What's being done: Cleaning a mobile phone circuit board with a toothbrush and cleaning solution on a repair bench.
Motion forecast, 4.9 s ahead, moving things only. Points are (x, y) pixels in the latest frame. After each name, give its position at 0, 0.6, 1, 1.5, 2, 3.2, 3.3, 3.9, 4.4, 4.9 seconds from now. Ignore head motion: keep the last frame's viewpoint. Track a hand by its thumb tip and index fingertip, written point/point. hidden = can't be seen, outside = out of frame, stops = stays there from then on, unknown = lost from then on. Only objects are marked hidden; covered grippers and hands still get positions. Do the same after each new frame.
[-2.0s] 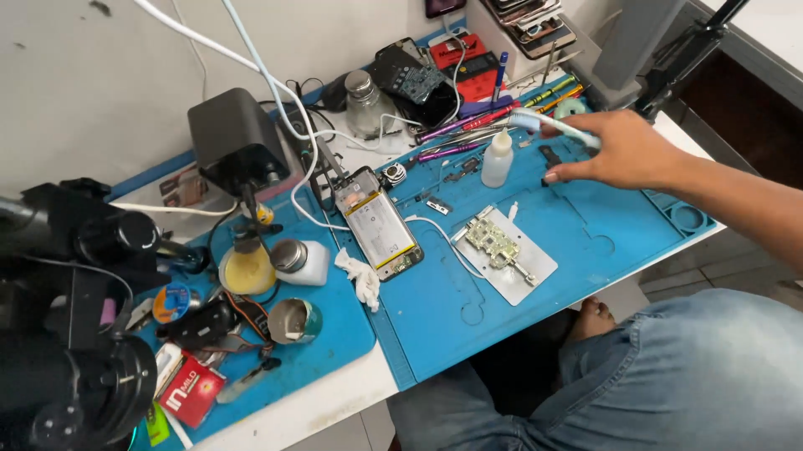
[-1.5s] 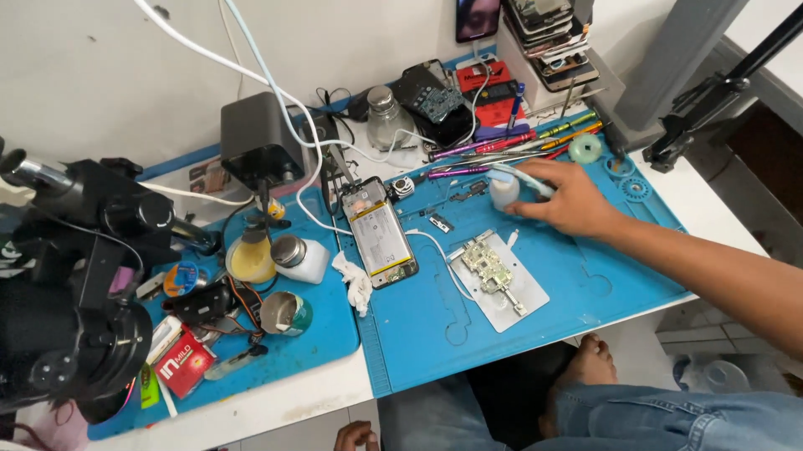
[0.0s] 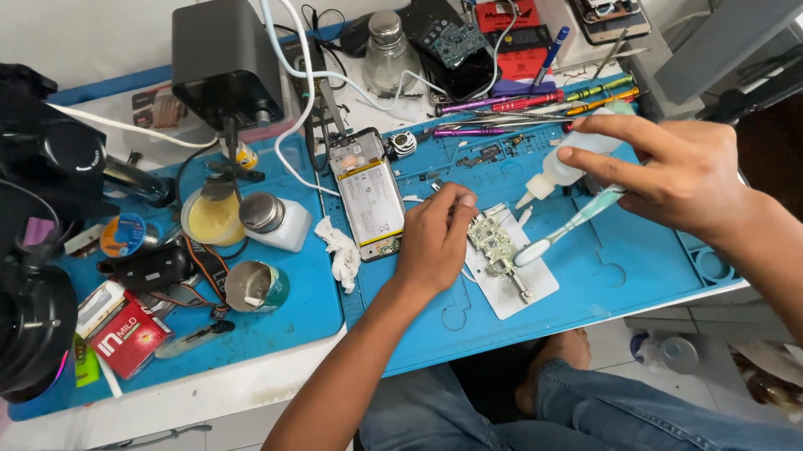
green and white toothbrush: (571, 224) (570, 232) (560, 227) (560, 230) (587, 234) (576, 250) (572, 249) (596, 264) (603, 264) (585, 267)
plastic squeeze bottle with needle tip: (571, 158) (577, 166) (566, 166) (563, 172) (586, 178) (572, 196) (572, 196) (586, 206) (590, 207) (577, 213)
left hand: (471, 202)/(475, 206) (481, 211)/(489, 218) (474, 200)/(485, 213) stops
right hand: (597, 152)/(564, 157) (654, 161)/(574, 165) (634, 162)/(560, 161) (615, 166)/(558, 166) (606, 172)/(581, 171) (592, 194)/(568, 190) (593, 194)/(567, 189) (639, 194)/(581, 202) (609, 207)/(587, 201) (627, 204)/(572, 208)

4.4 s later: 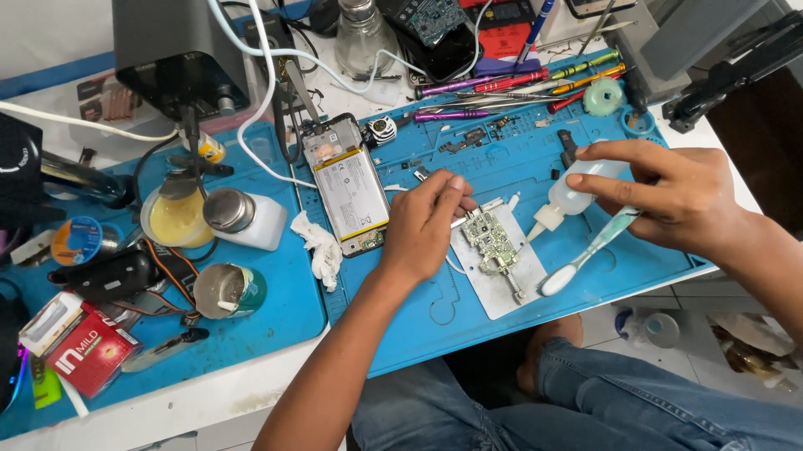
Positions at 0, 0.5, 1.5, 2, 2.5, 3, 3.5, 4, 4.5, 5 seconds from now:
green and white toothbrush: (592, 248) (574, 252) (594, 237) (593, 234) (573, 222) (559, 221) (560, 219) (558, 205) (564, 203) (551, 215)
plastic squeeze bottle with needle tip: (577, 189) (565, 195) (585, 181) (584, 179) (574, 170) (561, 172) (561, 168) (567, 157) (573, 155) (562, 163)
right hand: (597, 189)/(575, 183) (615, 185)/(559, 191) (605, 177)/(581, 176) (603, 175)/(583, 175) (599, 166)/(571, 162) (594, 167)/(554, 163) (594, 166)/(556, 162) (601, 155)/(561, 149) (597, 155)/(568, 148) (587, 163)/(556, 156)

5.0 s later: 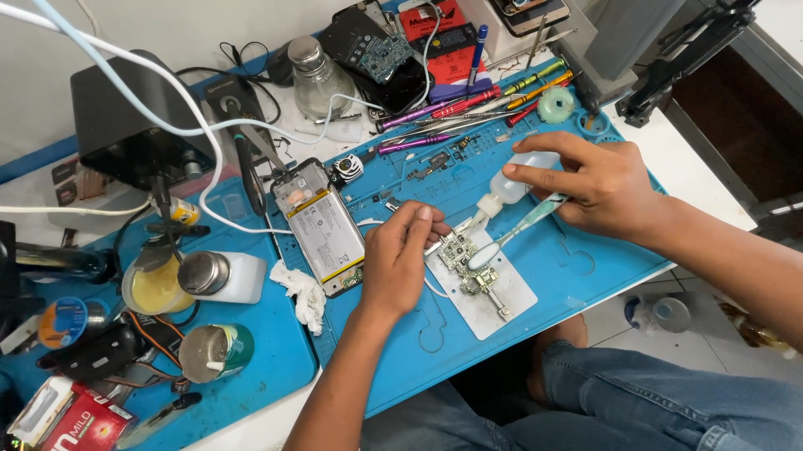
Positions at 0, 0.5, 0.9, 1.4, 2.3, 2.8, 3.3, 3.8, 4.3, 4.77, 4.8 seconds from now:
green and white toothbrush: (518, 229) (513, 227) (512, 230) (622, 161) (566, 257) (502, 249) (504, 255) (508, 252) (453, 282) (469, 277) (474, 266)
plastic squeeze bottle with needle tip: (518, 179) (512, 180) (511, 181) (585, 151) (595, 170) stops
metal holder with circuit board: (478, 278) (477, 278) (478, 279) (478, 277) (475, 276) (478, 286) (480, 288) (477, 290) (483, 289) (509, 283) (513, 282)
white charging cable: (370, 222) (370, 222) (370, 222) (370, 222) (370, 222) (370, 222) (370, 222) (370, 222) (370, 222) (388, 223) (386, 223)
left hand: (425, 211)/(444, 221) (425, 210)/(444, 221) (425, 211)/(444, 221) (424, 212)/(445, 222) (427, 211)/(444, 222) (428, 212)/(448, 232) (429, 212)/(447, 231) (432, 216)/(446, 232) (424, 307)/(416, 285) (440, 316)/(426, 287) (441, 318)/(424, 291)
right hand: (545, 173)/(511, 174) (548, 172)/(505, 174) (549, 175)/(504, 175) (584, 175)/(587, 127) (599, 261)/(591, 235) (543, 260)/(525, 237) (543, 266)/(528, 240) (550, 261)/(537, 238) (456, 299)/(466, 235) (488, 280)/(499, 236) (493, 276)/(502, 233)

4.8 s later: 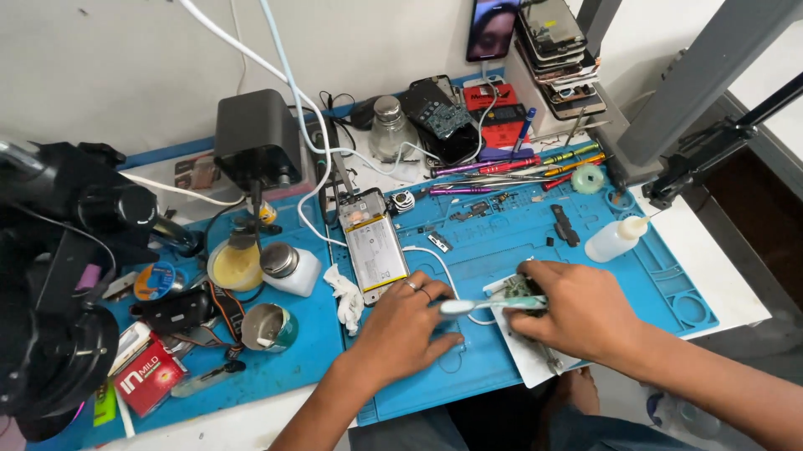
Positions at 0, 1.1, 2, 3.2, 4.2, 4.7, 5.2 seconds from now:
green and white toothbrush: (497, 303) (510, 347) (448, 288) (522, 321) (548, 311) (534, 318) (520, 308)
metal holder with circuit board: (529, 323) (534, 343) (484, 303) (498, 306) (509, 319) (504, 328) (499, 324)
white charging cable: (429, 251) (482, 203) (502, 162) (452, 195) stops
left hand: (462, 341)/(450, 315) (473, 205)/(468, 204) (494, 151)/(479, 131) (497, 319)/(475, 247) (511, 323)/(487, 263) (501, 342)/(503, 283) (494, 344)/(490, 262)
right hand: (512, 314)/(525, 280) (534, 355)/(531, 297) (473, 295)/(499, 268) (574, 347)/(548, 313) (592, 345)/(573, 314) (589, 355)/(560, 313) (567, 368)/(549, 305)

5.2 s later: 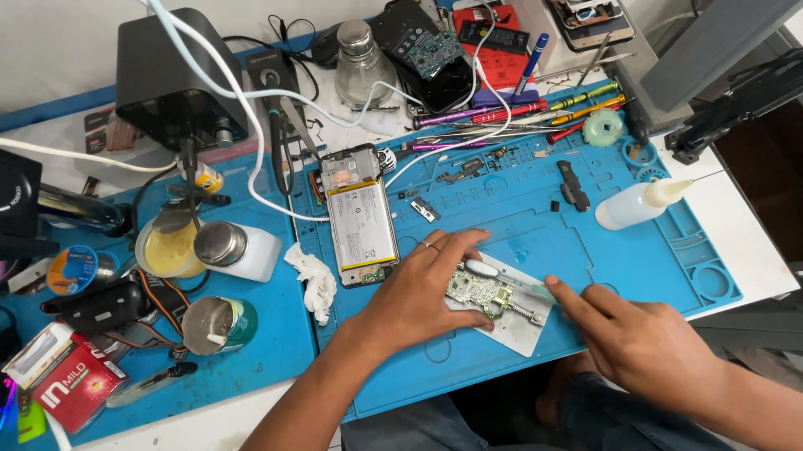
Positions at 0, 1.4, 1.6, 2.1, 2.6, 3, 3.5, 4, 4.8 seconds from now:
green and white toothbrush: (519, 283) (514, 288) (513, 294) (515, 283) (521, 283) (506, 314) (506, 290) (514, 291) (519, 288)
left hand: (491, 334)/(487, 237) (494, 328)/(491, 228) (492, 330)/(487, 230) (388, 417)/(331, 381) (364, 397)/(338, 371) (356, 402)/(325, 389) (346, 449)/(341, 417) outside (72, 425)/(23, 433)
right hand: (570, 349)/(554, 282) (577, 346)/(546, 283) (581, 353)/(542, 290) (584, 330)/(546, 279) (584, 332)/(550, 280) (571, 356)/(534, 305) (570, 339)/(531, 287) (577, 336)/(543, 283) (579, 333)/(548, 282)

